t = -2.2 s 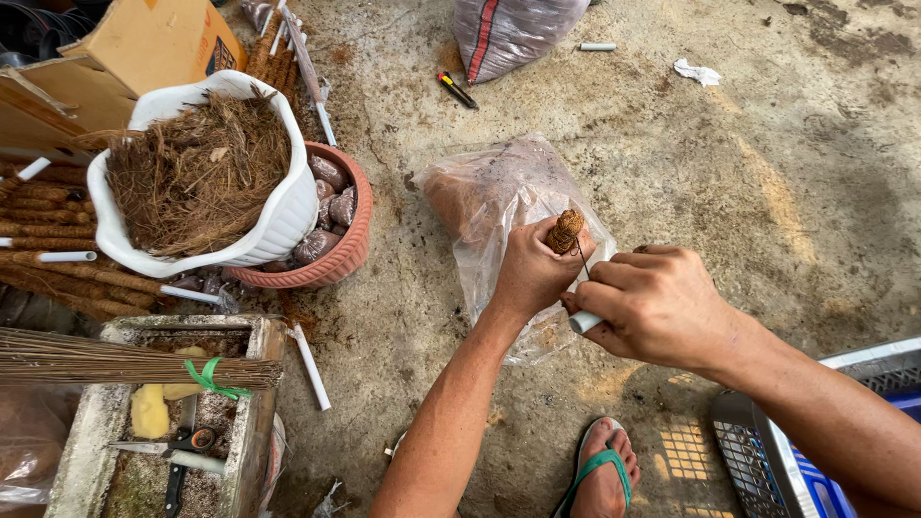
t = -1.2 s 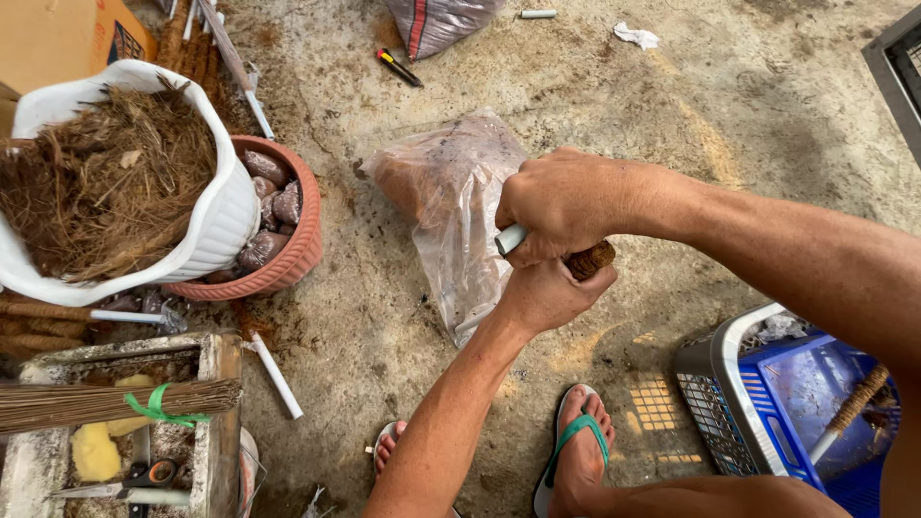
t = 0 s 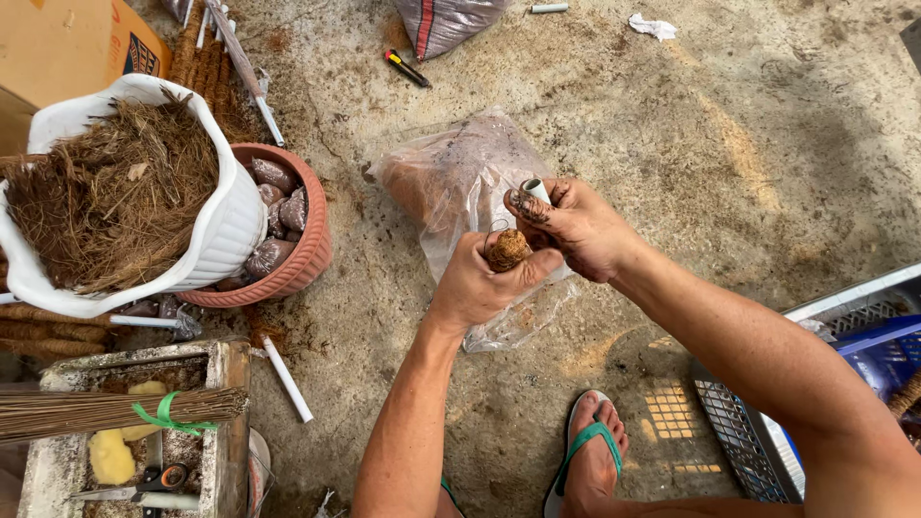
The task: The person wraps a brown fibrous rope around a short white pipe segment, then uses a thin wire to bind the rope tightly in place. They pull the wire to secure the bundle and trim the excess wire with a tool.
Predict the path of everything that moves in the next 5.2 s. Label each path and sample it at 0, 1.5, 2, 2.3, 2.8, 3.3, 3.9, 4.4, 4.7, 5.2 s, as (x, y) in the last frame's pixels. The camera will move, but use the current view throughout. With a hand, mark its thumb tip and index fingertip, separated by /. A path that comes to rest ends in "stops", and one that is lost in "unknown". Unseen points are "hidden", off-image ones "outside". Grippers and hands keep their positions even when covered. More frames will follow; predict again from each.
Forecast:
coir-wrapped pipe pole: (505, 250) (526, 243) (539, 233) (538, 236) (537, 230) (542, 219) (546, 217) (540, 214) (540, 220) (530, 229)
short white pipe spool with wire: (535, 193) (596, 228) (598, 240) (596, 244) (591, 238) (595, 232) (598, 226) (586, 232) (584, 243) (578, 245)
left hand: (551, 262)/(528, 282) (565, 269)/(555, 258) (572, 246)/(556, 231) (560, 273)/(559, 243) (507, 218)/(557, 221) (516, 241)/(536, 209) (520, 248)/(534, 213) (551, 236)/(517, 167) (564, 244)/(537, 191) (539, 262)/(533, 210)
right hand: (516, 205)/(522, 220) (562, 249)/(553, 231) (552, 252)/(557, 229) (550, 251)/(557, 231) (547, 246)/(552, 223) (550, 236)/(556, 215) (549, 232)/(562, 214) (539, 236)/(552, 225) (539, 246)/(548, 227) (567, 258)/(546, 225)

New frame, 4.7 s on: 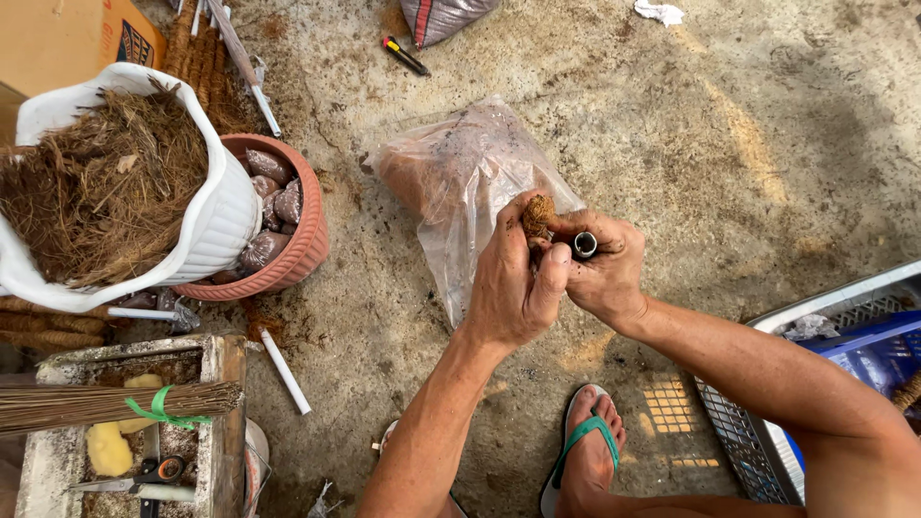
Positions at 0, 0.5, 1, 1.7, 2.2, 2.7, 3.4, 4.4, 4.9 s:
coir-wrapped pipe pole: (538, 223) (528, 231) (516, 218) (539, 296) (565, 273) (547, 249) (526, 249) (461, 220) (450, 213)
short white pipe spool with wire: (584, 245) (578, 247) (555, 289) (463, 295) (495, 204) (555, 189) (579, 210) (609, 236) (617, 252)
left hand: (562, 249)/(535, 192) (537, 265)/(531, 211) (546, 216)/(522, 210) (614, 279)/(599, 260) (590, 281)/(577, 275) (570, 249)/(555, 261) (553, 258)/(524, 219) (485, 222)/(491, 216) (480, 220)/(482, 213)
right hand: (537, 248)/(547, 228) (566, 260)/(545, 226) (546, 300)/(556, 282) (471, 281)/(481, 281) (491, 238)/(514, 225) (528, 206)/(544, 211) (551, 210)/(558, 221) (586, 249)/(593, 243) (584, 259)/(606, 258)

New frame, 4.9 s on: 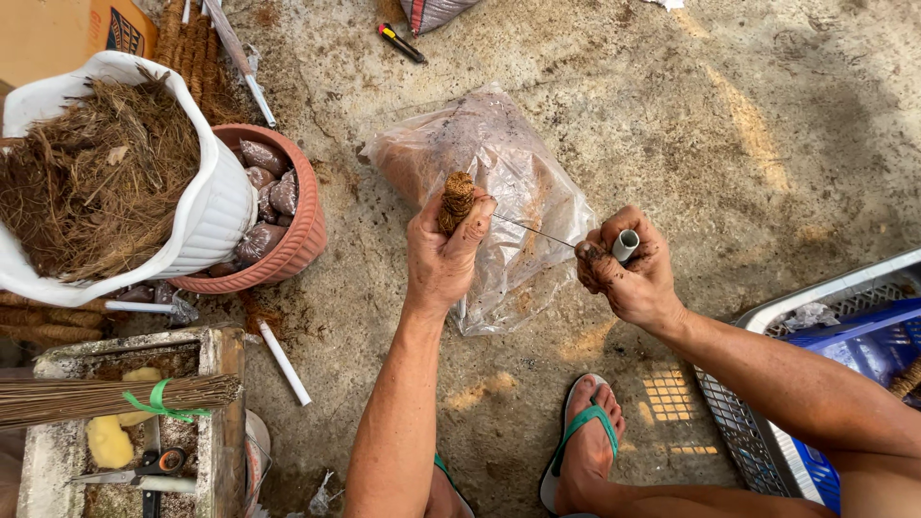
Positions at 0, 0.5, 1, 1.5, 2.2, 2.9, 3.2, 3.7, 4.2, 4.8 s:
coir-wrapped pipe pole: (455, 204) (464, 199) (480, 213) (478, 213) (490, 215) (510, 210) (563, 229) (608, 302) (572, 276) (510, 184)
short white pipe spool with wire: (625, 245) (598, 310) (646, 299) (580, 379) (584, 396) (573, 430) (436, 365) (428, 240) (542, 125) (626, 232)
left hand: (486, 211)/(487, 204) (490, 215)/(496, 209) (521, 248)/(502, 222) (530, 225)/(499, 234) (532, 216)/(522, 227) (549, 203)/(524, 220) (597, 229)/(576, 237) (636, 307)/(604, 301) (600, 278)/(574, 288) (527, 185)/(519, 207)
right hand: (591, 252)/(613, 251) (561, 309)/(588, 294) (602, 305)/(637, 286) (573, 369)/(555, 344) (568, 364)/(589, 363) (556, 411)/(573, 383) (452, 341)/(462, 337) (455, 257)/(456, 252) (525, 161)/(557, 152) (577, 234)/(601, 241)

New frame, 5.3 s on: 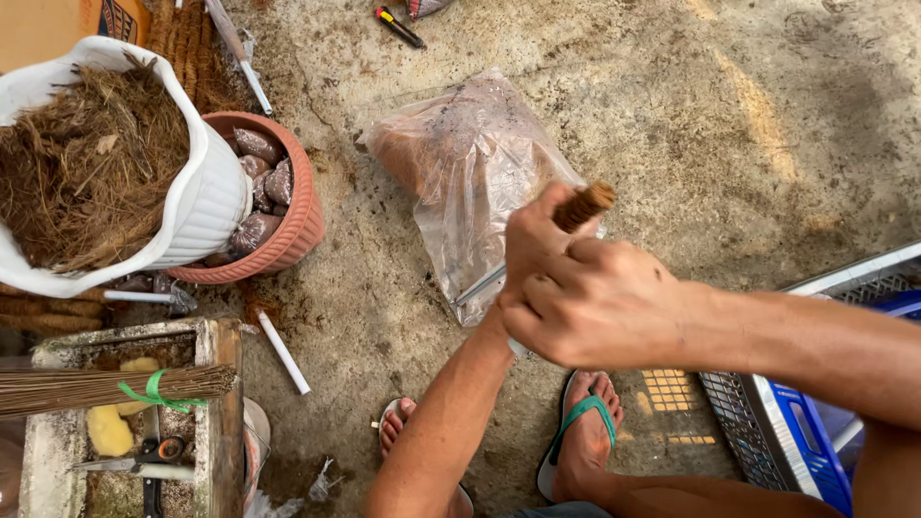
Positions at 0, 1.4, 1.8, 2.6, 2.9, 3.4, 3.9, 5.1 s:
coir-wrapped pipe pole: (576, 210) (566, 175) (553, 182) (767, 193) (776, 189) (770, 188) (764, 191) (749, 166)
short white pipe spool with wire: (520, 345) (607, 194) (594, 186) (898, 167) (895, 164) (890, 160) (886, 168) (849, 140)
clear plastic bag of coir: (460, 176) (460, 176) (460, 176) (460, 176) (460, 176) (481, 163) (476, 154) (476, 174)
left hand: (596, 213)/(578, 225) (578, 186)/(559, 186) (564, 203)/(549, 200) (525, 292)/(523, 297) (521, 279)/(504, 253) (510, 262)/(499, 242) (505, 210)/(497, 182) (458, 116)/(455, 105)
right hand: (528, 287)/(539, 295) (556, 201)/(563, 176) (552, 203)/(554, 188) (843, 148)/(840, 155) (860, 162)/(852, 159) (834, 155)/(823, 154) (839, 159)/(833, 152) (793, 134)/(782, 143)

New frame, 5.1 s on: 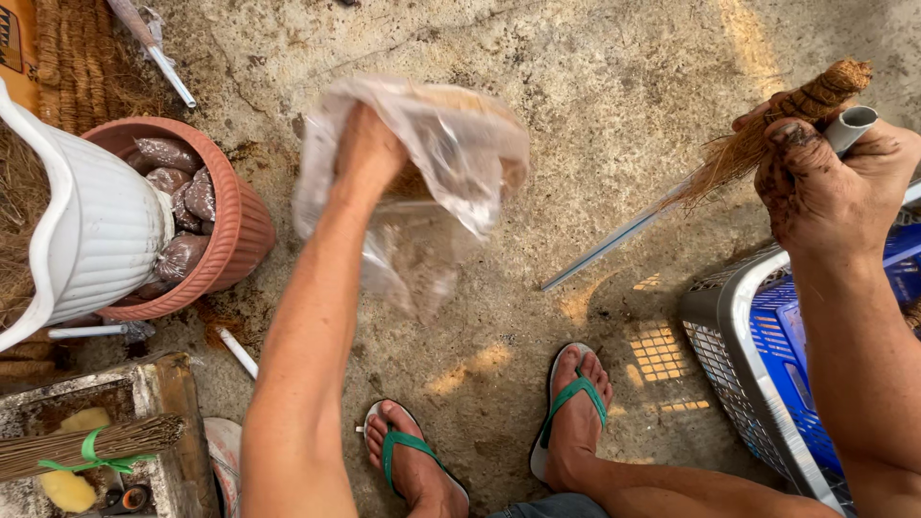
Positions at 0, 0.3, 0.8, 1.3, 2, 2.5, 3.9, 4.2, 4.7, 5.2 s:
coir-wrapped pipe pole: (727, 161) (723, 161) (727, 168) (722, 160) (725, 161) (725, 165) (676, 186) (673, 181) (689, 155) (665, 147)
short white pipe spool with wire: (849, 128) (846, 127) (850, 133) (844, 128) (838, 130) (833, 141) (747, 156) (745, 152) (772, 138) (770, 110)
clear plastic bag of coir: (417, 180) (345, 128) (367, 209) (378, 229) (378, 214) (348, 191) (382, 195) (375, 205) (315, 226) (255, 248)
left hand: (399, 103)/(394, 89) (332, 49)/(333, 44) (368, 197)/(368, 196) (466, 240)/(463, 234) (412, 191)/(410, 182) (376, 166)/(371, 157) (399, 182)/(393, 170) (392, 180)/(385, 169) (303, 223)/(305, 207) (217, 256)/(202, 234)
right hand: (779, 123)/(767, 130) (783, 121)/(764, 125) (788, 135)/(777, 132) (782, 128)/(773, 140) (778, 137)/(764, 142) (779, 132)/(768, 150) (698, 168)/(696, 135) (701, 162)/(698, 127) (727, 145)/(713, 145) (719, 113)/(711, 117)

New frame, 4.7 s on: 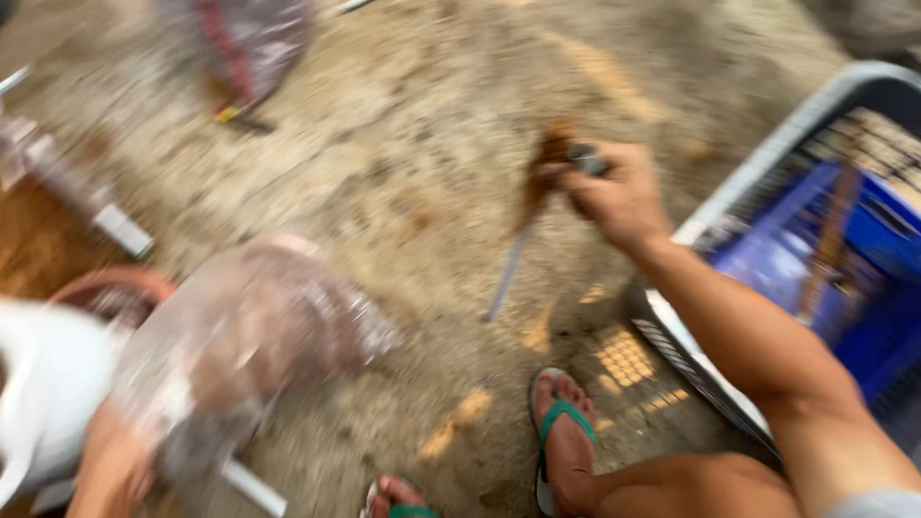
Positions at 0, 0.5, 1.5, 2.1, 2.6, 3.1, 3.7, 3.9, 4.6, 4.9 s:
coir-wrapped pipe pole: (535, 190) (525, 186) (492, 196) (378, 284) (335, 328) (355, 294) (366, 283) (370, 276) (345, 311) (349, 313)
short white pipe spool with wire: (587, 160) (584, 138) (544, 147) (407, 239) (350, 284) (375, 246) (389, 237) (394, 230) (359, 263) (368, 267)
clear plastic bag of coir: (245, 345) (193, 380) (94, 506) stops
loose clump of coir fiber: hidden hidden outside (260, 303) (259, 284) (260, 263) (255, 274) (245, 274) (266, 284) (262, 291)
left hand: (245, 344)/(245, 328) (163, 402)/(147, 386) outside (262, 291)/(210, 297) (270, 307)/(250, 279) (193, 294)/(202, 288) (199, 282)/(208, 294) (194, 289)/(192, 280) (248, 297)/(246, 281) (216, 286)/(215, 278)
right hand: (559, 174)/(549, 177) (550, 150)/(547, 154) (512, 162)/(511, 164) (378, 268)/(370, 254) (331, 325)/(311, 287) (341, 279)/(336, 247) (358, 268)/(356, 248) (361, 258)/(361, 244) (335, 301)/(325, 271) (342, 301)/(335, 272)

